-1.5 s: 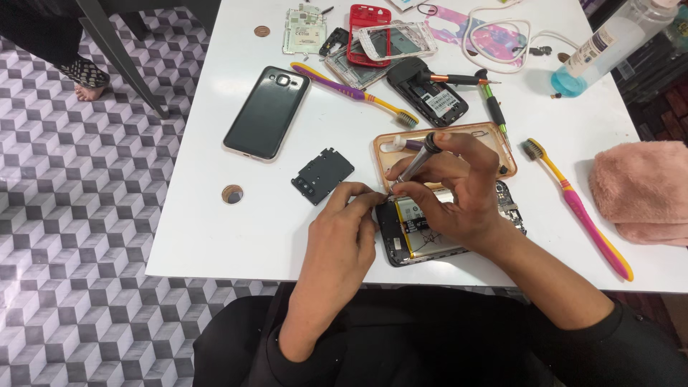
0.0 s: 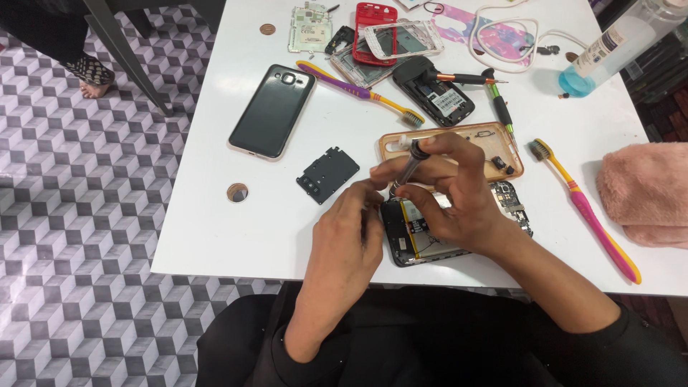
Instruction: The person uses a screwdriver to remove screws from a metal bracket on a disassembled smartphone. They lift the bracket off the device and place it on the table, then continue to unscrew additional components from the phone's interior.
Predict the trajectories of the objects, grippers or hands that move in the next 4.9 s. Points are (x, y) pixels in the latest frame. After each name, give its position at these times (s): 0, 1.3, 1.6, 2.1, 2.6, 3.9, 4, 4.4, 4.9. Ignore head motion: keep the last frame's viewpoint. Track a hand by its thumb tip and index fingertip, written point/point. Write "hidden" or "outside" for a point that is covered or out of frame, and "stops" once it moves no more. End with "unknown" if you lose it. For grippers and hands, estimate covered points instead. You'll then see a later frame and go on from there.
silver precision screwdriver with black cap: (409, 170) (417, 166) (427, 168) (406, 164) (428, 155) (488, 109) (499, 98) (482, 117) (448, 192)
disassembled smartphone with exposed battery: (449, 228) (448, 228) (450, 229) (450, 228) (451, 227) (429, 228) (423, 228) stops
left hand: (372, 209)/(376, 193) (368, 211)/(364, 200) (370, 212)/(368, 201) (370, 210)/(367, 198) (369, 214)/(366, 203) (382, 271)/(371, 198) (363, 272)/(357, 200) (333, 210)/(313, 171) (302, 193)/(300, 171)
right hand: (404, 196)/(428, 156) (403, 183)/(430, 142) (404, 185)/(458, 137) (407, 190)/(425, 146) (412, 177)/(457, 124) (485, 126)/(518, 62) (496, 113)/(515, 61) (470, 120)/(473, 98) (428, 194)/(424, 188)

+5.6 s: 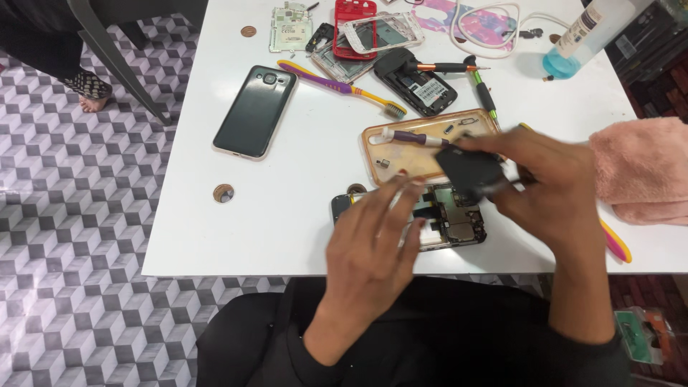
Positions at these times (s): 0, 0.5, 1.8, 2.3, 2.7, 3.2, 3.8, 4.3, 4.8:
silver precision screwdriver with black cap: (505, 185) (508, 245) (465, 281) (476, 279) (474, 285) (458, 292) (466, 289) (455, 284) (460, 283)
disassembled smartphone with exposed battery: (411, 218) (409, 224) (372, 237) stops
black motherboard cover bracket: (469, 173) (471, 209) (426, 230) (431, 242) (429, 250) (427, 243) stops
left hand: (417, 221)/(414, 180) (418, 237)/(415, 205) (384, 236)/(391, 224) (387, 243)/(392, 232) (388, 242)/(391, 230) (392, 240)/(392, 231) (404, 252)/(398, 238) (402, 249)/(394, 235) (400, 248)/(395, 235)
right hand: (486, 172)/(468, 139) (496, 227)/(480, 187) (429, 272)/(428, 233) (426, 287)/(431, 233) (421, 285)/(428, 229) (412, 287)/(418, 241) (414, 285)/(421, 235) (414, 276)/(420, 232) (417, 280)/(418, 238)

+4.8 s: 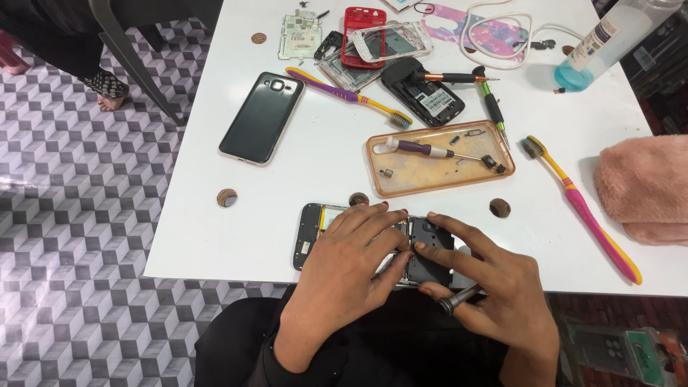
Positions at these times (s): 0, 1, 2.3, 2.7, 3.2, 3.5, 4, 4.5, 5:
silver precision screwdriver with black cap: (466, 295) (473, 294) (458, 286) (486, 294) (531, 259) (573, 226) (537, 120) (484, 143) (457, 181)
disassembled smartphone with exposed battery: (377, 245) (376, 245) (374, 243) (374, 245) (374, 243) (376, 244) (373, 245) (363, 239) (366, 240)
black motherboard cover bracket: (432, 250) (432, 251) (430, 247) (429, 254) (431, 252) (433, 252) (429, 252) (419, 245) (421, 246)
left hand: (405, 257)/(400, 243) (405, 255)/(399, 246) (419, 272)/(414, 257) (415, 272)/(411, 263) (419, 273)/(426, 250) (429, 286)/(427, 253) (431, 285)/(426, 249) (421, 275)/(416, 241) (423, 276)/(418, 244)
right hand: (421, 290)/(423, 247) (430, 292)/(440, 238) (438, 285)/(430, 249) (457, 261)/(437, 245) (495, 243)/(507, 239) (530, 198)/(532, 190) (505, 129)/(492, 124) (462, 161)/(509, 101) (439, 198)/(470, 150)

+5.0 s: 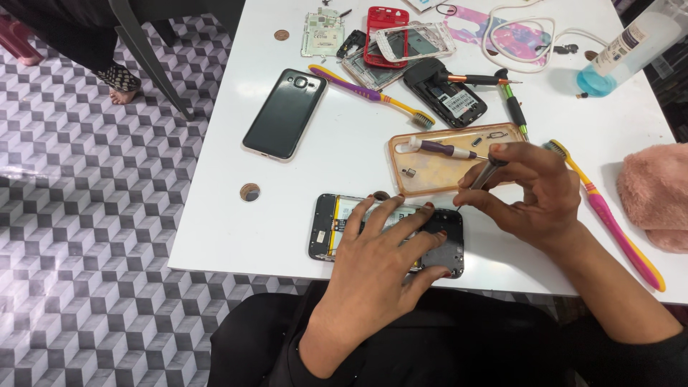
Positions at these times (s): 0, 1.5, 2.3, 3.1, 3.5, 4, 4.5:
silver precision screwdriver with black cap: (482, 180) (513, 125) (508, 129) (492, 142) (482, 144) (482, 137) (480, 136)
left hand: (445, 273)/(440, 241) (443, 271)/(434, 244) (445, 273)/(424, 245) stops
right hand: (461, 196)/(497, 148) (495, 143)/(550, 89) (491, 147)/(542, 94) (486, 180)/(485, 168) (480, 179)/(479, 170) (480, 176)/(476, 163) (483, 171)/(474, 160)

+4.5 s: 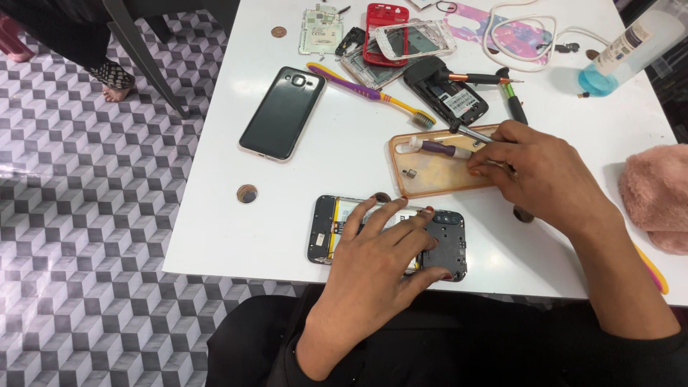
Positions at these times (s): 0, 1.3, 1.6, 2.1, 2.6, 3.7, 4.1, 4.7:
silver precision screwdriver with black cap: (479, 137) (465, 212) (469, 214) (485, 208) (489, 209) (461, 203) (454, 210) (453, 216)
left hand: (446, 278)/(427, 250) (439, 265)/(433, 231) (439, 255)/(429, 244) (457, 251)/(452, 241) (465, 254)/(457, 248) (428, 265)/(429, 232) (429, 265)/(428, 232) (438, 267)/(430, 231)
right hand: (483, 172)/(474, 161) (451, 253)/(450, 245) (448, 248)/(449, 244) (467, 243)/(468, 241) (471, 247)/(472, 240) (457, 242)/(455, 226) (463, 245)/(456, 234) (458, 252)/(451, 233)

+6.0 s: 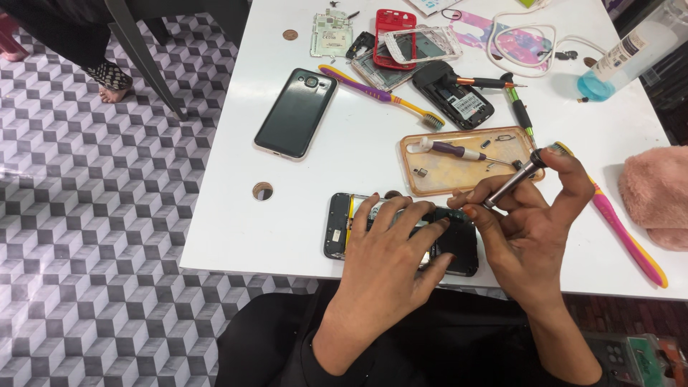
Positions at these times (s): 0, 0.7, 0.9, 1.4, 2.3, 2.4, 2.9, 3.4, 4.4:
silver precision screwdriver with black cap: (507, 187) (504, 203) (497, 200) (493, 191) (523, 172) (577, 137) (512, 133) (511, 133) (509, 231)
right hand: (471, 207)/(539, 154) (476, 219)/(543, 181) (482, 222)/(530, 179) (486, 213)/(526, 166) (503, 191)/(566, 142) (556, 145)/(572, 110) (490, 176)/(489, 162) (491, 170)/(494, 159) (485, 269)/(479, 258)

